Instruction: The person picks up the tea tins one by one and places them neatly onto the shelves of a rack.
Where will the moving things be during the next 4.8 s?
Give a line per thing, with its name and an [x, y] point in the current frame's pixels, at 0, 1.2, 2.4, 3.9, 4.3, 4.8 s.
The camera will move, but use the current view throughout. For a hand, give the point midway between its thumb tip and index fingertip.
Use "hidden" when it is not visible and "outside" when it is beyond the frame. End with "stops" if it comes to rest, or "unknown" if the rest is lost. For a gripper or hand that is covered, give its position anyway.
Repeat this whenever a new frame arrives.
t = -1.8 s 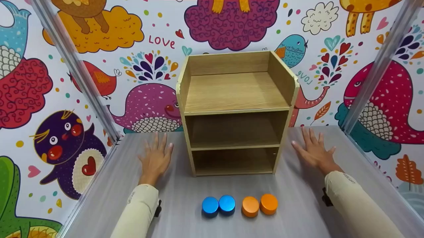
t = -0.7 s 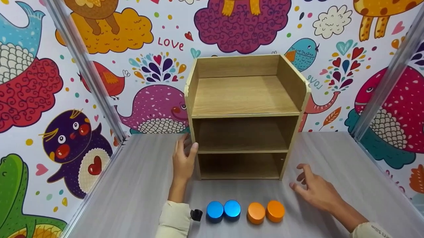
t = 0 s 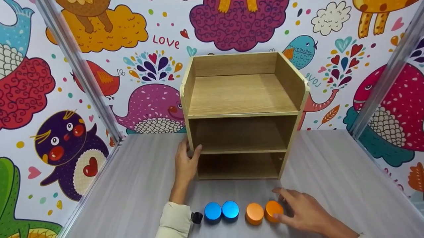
orange round tea tin: [274, 211] [274, 212] [275, 209] [276, 192] [276, 181] [280, 167]
right hand: [271, 206] [266, 214] [267, 212] [268, 195] [269, 184] [273, 169]

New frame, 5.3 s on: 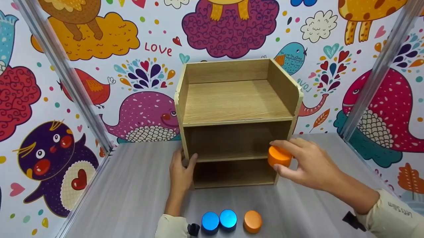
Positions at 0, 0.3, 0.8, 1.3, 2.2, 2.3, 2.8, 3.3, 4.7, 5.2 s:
orange round tea tin: [280, 156] [279, 144] [278, 125] [277, 114] [275, 107] stops
right hand: [272, 159] [272, 146] [271, 126] [271, 114] [269, 106] [269, 106] [269, 106] [269, 107] [277, 107] [282, 132]

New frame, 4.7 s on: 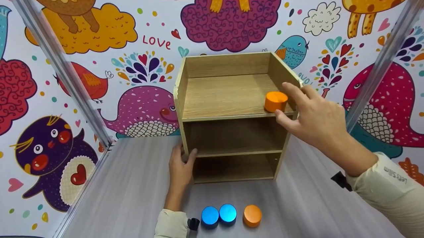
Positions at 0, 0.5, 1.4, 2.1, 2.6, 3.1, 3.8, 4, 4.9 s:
right hand: [279, 101] [283, 127] [263, 175] [252, 201] [249, 211] [248, 216] [245, 220] [244, 220] [249, 214]

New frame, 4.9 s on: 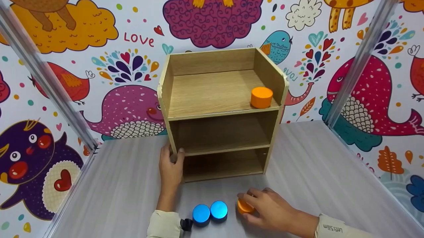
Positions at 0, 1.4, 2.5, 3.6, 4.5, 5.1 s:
orange round tea tin: [246, 205] [247, 199] [247, 194] [246, 184] [245, 170] [244, 160]
right hand: [239, 209] [241, 204] [242, 199] [239, 187] [238, 174] [237, 163]

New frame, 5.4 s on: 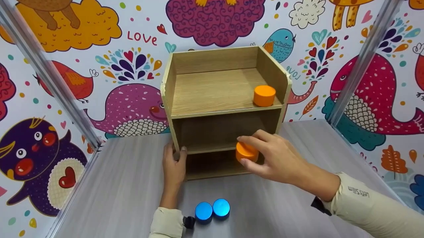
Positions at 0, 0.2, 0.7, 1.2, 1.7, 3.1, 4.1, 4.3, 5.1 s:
orange round tea tin: [246, 152] [247, 149] [246, 136] [244, 124] [244, 113] [238, 95] [237, 98] stops
right hand: [239, 154] [239, 151] [238, 139] [236, 126] [236, 114] [230, 96] [230, 100] [230, 100] [238, 99]

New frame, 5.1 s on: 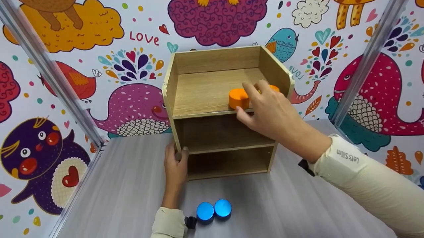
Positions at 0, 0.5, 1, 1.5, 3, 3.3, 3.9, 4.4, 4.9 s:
right hand: [240, 99] [242, 129] [239, 160] [231, 179] [218, 209] stops

